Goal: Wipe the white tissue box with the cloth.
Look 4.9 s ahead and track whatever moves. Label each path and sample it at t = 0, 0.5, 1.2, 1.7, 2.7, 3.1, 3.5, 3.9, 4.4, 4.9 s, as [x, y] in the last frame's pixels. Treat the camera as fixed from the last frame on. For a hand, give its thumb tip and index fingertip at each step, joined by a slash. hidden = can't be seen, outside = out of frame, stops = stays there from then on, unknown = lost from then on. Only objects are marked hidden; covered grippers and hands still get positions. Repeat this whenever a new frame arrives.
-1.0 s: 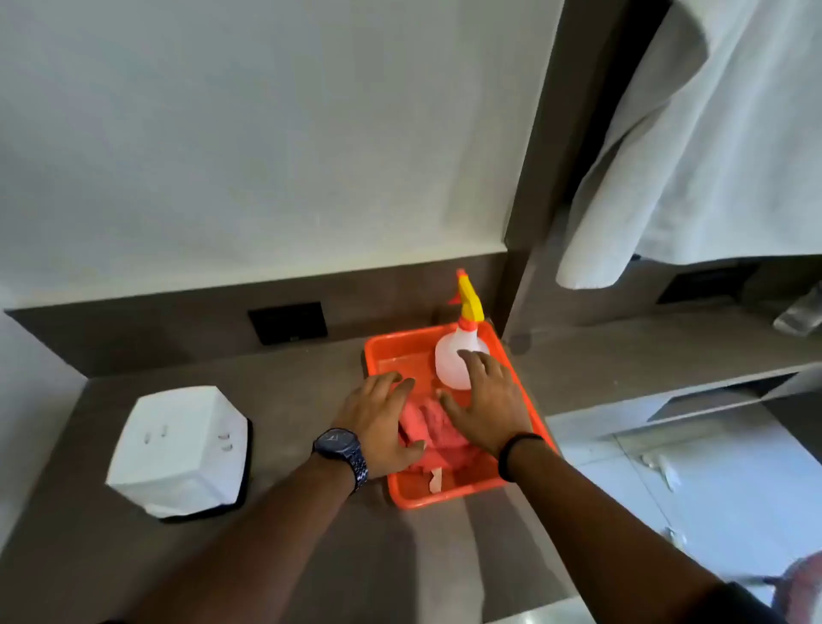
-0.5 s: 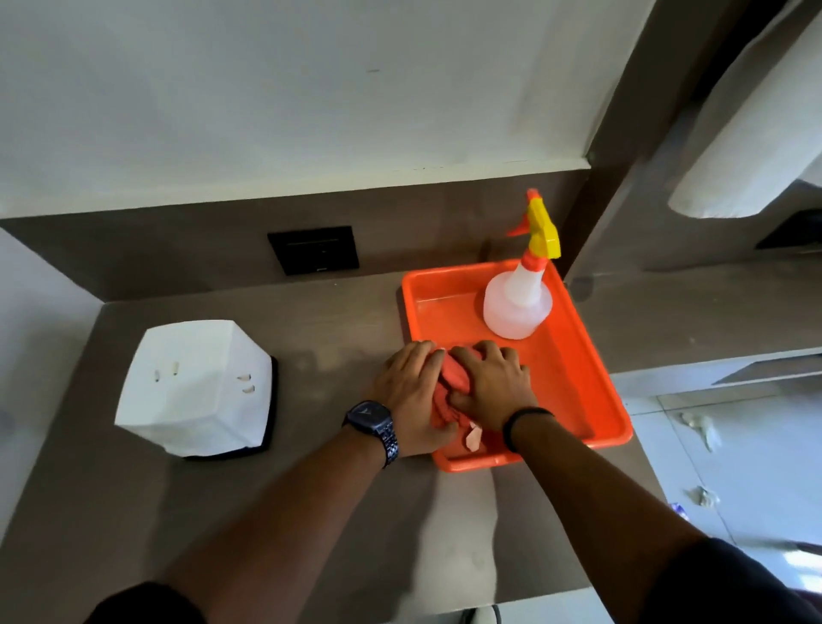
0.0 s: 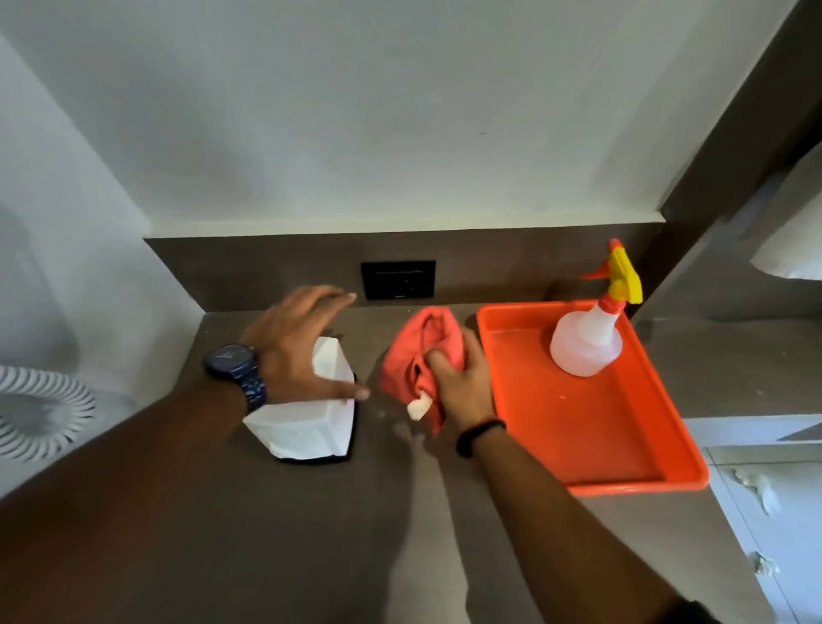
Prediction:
red cloth: [419, 360] [345, 375] [352, 368] [351, 367] [350, 362] [361, 387] [285, 360] [307, 371] [309, 375] [335, 365]
white tissue box: [306, 412] [302, 400] [304, 399] [304, 400] [303, 402] [305, 404] [289, 415] [298, 413] [300, 411] [311, 406]
left hand: [369, 391]/[353, 294] [306, 439]/[310, 332] [307, 440]/[315, 328] [307, 440]/[315, 330] [309, 437]/[314, 331] [322, 441]/[300, 322] [303, 440]/[252, 310] [312, 437]/[264, 313] [314, 438]/[273, 314] [331, 429]/[277, 321]
right hand: [429, 358]/[431, 335] [340, 354]/[345, 349] [345, 350]/[343, 341] [346, 346]/[349, 342] [345, 337]/[343, 344] [363, 352]/[353, 362] [271, 377]/[284, 349] [299, 371]/[308, 340] [304, 382]/[312, 351] [337, 361]/[341, 340]

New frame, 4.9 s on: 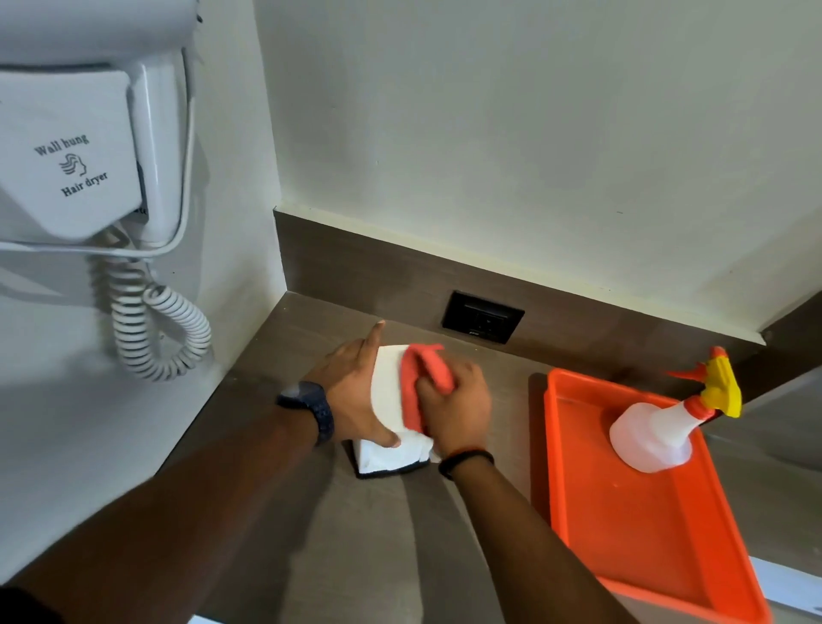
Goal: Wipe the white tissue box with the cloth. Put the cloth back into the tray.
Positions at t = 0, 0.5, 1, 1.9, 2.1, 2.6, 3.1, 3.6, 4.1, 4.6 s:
red cloth: [423, 380] [527, 414] [430, 432] [421, 393] [424, 397] [426, 393] [426, 392] [426, 394] [559, 431] [583, 478]
white tissue box: [389, 412] [397, 403] [371, 408] [366, 407] [370, 407] [370, 408] [371, 406] [372, 408] [382, 407] [376, 401]
left hand: [402, 440]/[378, 321] [437, 424]/[428, 358] [375, 442]/[412, 336] [381, 439]/[411, 346] [376, 440]/[408, 342] [378, 440]/[410, 340] [375, 440]/[409, 344] [377, 440]/[409, 344] [449, 458]/[452, 337] [588, 534]/[568, 429]
right hand: [423, 376]/[428, 358] [532, 397]/[536, 388] [432, 417]/[433, 407] [428, 371]/[425, 363] [431, 376]/[425, 369] [434, 372]/[427, 365] [431, 375]/[425, 366] [434, 372]/[422, 368] [574, 400]/[560, 401] [571, 470]/[580, 459]

